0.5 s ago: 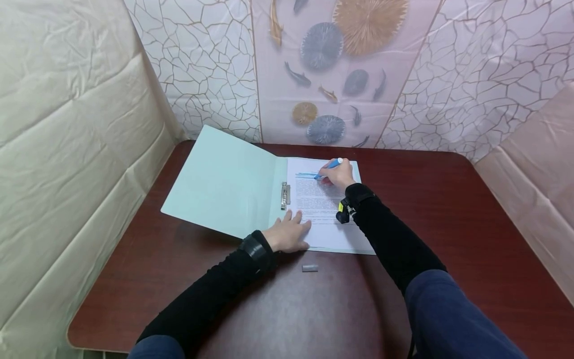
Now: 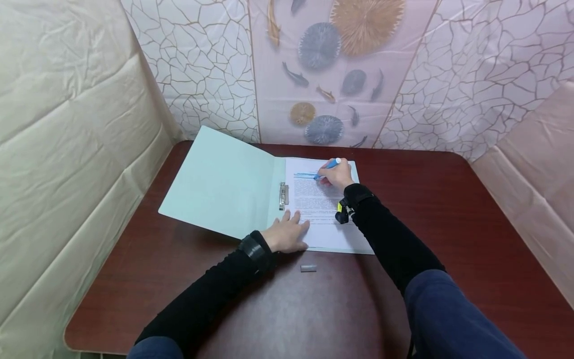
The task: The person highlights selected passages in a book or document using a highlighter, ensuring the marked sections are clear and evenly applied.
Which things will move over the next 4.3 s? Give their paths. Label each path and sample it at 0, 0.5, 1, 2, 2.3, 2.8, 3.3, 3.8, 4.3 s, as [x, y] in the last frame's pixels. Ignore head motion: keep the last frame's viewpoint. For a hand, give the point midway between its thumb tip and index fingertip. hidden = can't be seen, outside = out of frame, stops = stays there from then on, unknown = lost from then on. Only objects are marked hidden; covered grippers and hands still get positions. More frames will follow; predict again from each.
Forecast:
blue highlighter pen: [327, 169] [327, 168] [329, 168] [332, 168] [333, 168] [335, 167] stops

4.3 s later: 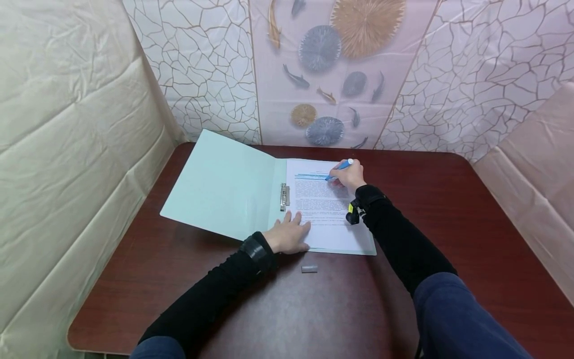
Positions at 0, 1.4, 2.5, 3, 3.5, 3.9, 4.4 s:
blue highlighter pen: [340, 169] [351, 164] [315, 172] stops
right hand: [337, 172] [345, 162] [313, 170] stops

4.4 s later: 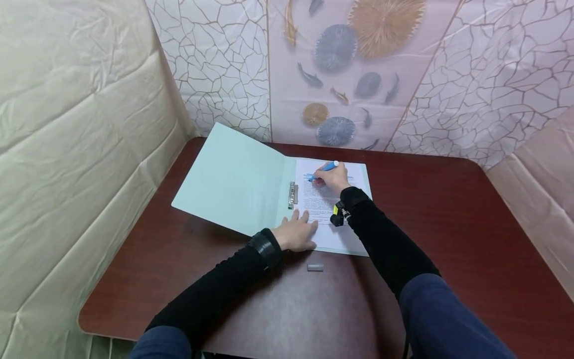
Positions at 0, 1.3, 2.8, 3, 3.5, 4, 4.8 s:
blue highlighter pen: [324, 171] [329, 170] [334, 170] [334, 171] stops
right hand: [322, 172] [327, 174] [331, 174] stops

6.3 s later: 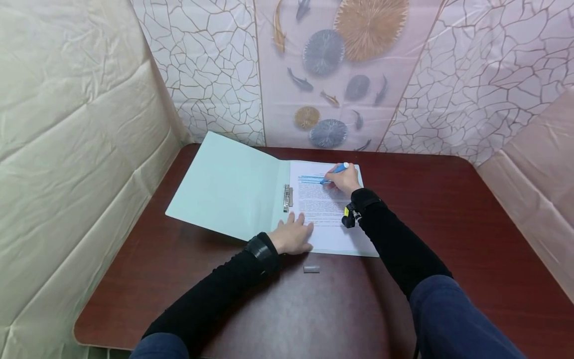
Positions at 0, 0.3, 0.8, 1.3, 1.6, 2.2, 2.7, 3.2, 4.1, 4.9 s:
blue highlighter pen: [335, 173] [336, 172] [336, 173] [337, 173] [338, 173] [340, 174] [342, 173] [344, 173] stops
right hand: [332, 177] [333, 177] [334, 177] [335, 177] [335, 177] [338, 177] [340, 177] [342, 177] stops

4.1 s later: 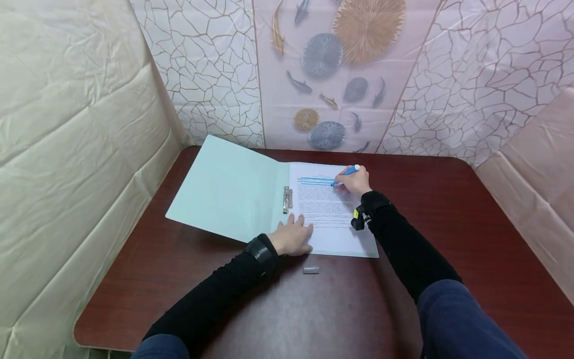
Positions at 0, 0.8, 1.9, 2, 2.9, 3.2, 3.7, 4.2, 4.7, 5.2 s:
blue highlighter pen: [345, 175] [347, 175] [350, 174] [350, 175] [352, 175] [353, 175] stops

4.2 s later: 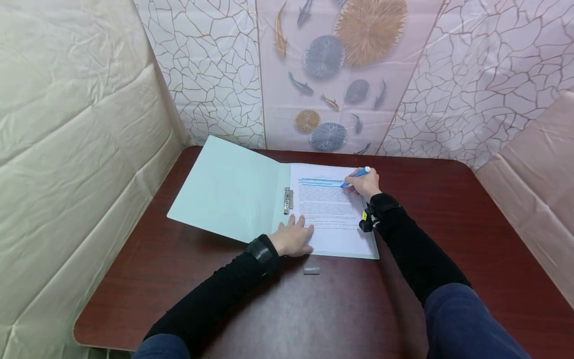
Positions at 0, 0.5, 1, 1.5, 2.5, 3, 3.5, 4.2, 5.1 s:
blue highlighter pen: [356, 177] [358, 177] [358, 177] [360, 177] [363, 175] [324, 175] [316, 177] stops
right hand: [353, 180] [354, 180] [355, 180] [357, 180] [357, 176] [321, 173] [313, 176] stops

